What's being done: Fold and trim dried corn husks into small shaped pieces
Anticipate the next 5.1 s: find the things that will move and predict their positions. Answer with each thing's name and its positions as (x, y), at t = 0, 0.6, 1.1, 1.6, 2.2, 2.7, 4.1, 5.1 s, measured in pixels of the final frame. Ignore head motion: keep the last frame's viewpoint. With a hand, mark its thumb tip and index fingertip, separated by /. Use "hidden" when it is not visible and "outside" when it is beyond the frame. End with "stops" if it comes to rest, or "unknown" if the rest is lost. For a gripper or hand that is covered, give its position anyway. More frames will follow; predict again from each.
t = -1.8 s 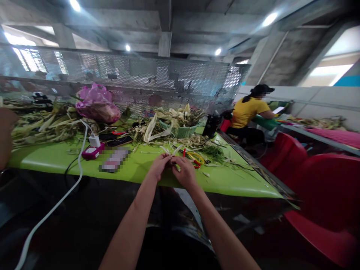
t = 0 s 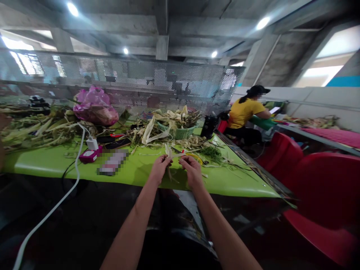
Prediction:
left hand: (172, 157)/(172, 158) (175, 158)/(174, 158) (171, 157)/(170, 160) (173, 161)/(173, 162) (175, 161)/(176, 162) (174, 161)/(173, 164) (176, 164)/(176, 167) (178, 164)/(175, 164)

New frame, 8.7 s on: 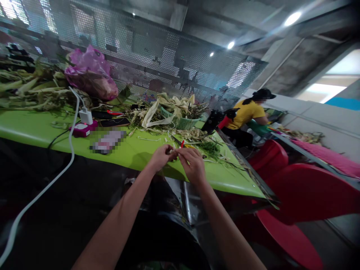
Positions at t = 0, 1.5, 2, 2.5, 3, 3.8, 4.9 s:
folded pale corn husk piece: (175, 151) (166, 144) (169, 146) (170, 145) (167, 146) (176, 150) (174, 146)
left hand: (181, 153)/(174, 152) (170, 141)/(169, 141) (171, 142)/(170, 143) (173, 144)/(170, 145) (172, 142)/(170, 145) (181, 154)/(179, 155) (174, 144)/(175, 147)
right hand: (180, 156)/(175, 151) (169, 150)/(167, 149) (174, 150)/(173, 149) (174, 147)/(173, 145) (178, 147)/(177, 148) (183, 146)/(184, 143) (182, 144)/(181, 143)

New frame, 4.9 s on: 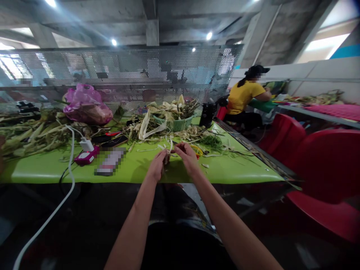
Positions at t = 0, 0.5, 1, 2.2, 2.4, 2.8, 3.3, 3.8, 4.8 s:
left hand: (168, 150)/(172, 152) (168, 151)/(170, 152) (173, 153)/(175, 153) (171, 152)/(170, 152) (168, 151)/(167, 151) (168, 151)/(167, 150) (171, 152)/(168, 153) (174, 155)/(174, 155) (173, 155)/(172, 153)
right hand: (176, 148)/(176, 147) (173, 153)/(176, 156) (175, 152)/(174, 151) (172, 155)/(172, 157) (170, 156)/(171, 159) (175, 154)/(173, 151) (174, 154)/(173, 153) (175, 153)/(176, 153) (176, 153)/(175, 155)

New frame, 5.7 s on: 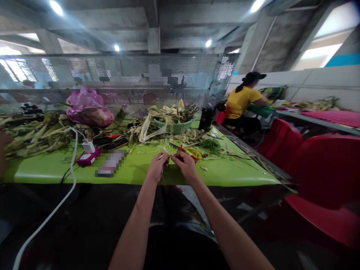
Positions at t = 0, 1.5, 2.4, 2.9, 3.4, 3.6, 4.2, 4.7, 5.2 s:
folded pale corn husk piece: (168, 155) (168, 153) (172, 156) (172, 156) (172, 155) (170, 156) (171, 157) (172, 159) (174, 160)
left hand: (169, 153)/(168, 156) (169, 152)/(171, 154) (171, 155)/(171, 155) (174, 159)/(174, 157) (171, 155)/(172, 155) (165, 151)/(168, 154) (173, 157)/(172, 157) (174, 161)/(174, 160) (174, 163)/(175, 162)
right hand: (172, 157)/(173, 158) (179, 151)/(178, 152) (175, 155)/(175, 155) (175, 155)/(176, 157) (175, 155)/(174, 154) (175, 155)/(174, 154) (176, 156)/(176, 153) (173, 156)/(175, 155) (177, 153)/(178, 156)

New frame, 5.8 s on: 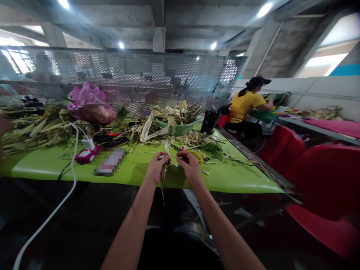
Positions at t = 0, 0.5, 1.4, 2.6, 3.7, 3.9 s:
folded pale corn husk piece: (166, 157) (174, 157) (171, 151) (169, 141) (168, 154) (167, 156)
left hand: (171, 155)/(168, 156) (176, 159)/(175, 158) (167, 150)/(170, 151) (168, 144)/(168, 145) (152, 151)/(153, 151) (155, 149)/(156, 150)
right hand: (178, 158)/(178, 155) (176, 156)/(176, 156) (175, 144)/(176, 146) (170, 135)/(172, 138) (168, 151)/(168, 152) (168, 149)/(166, 149)

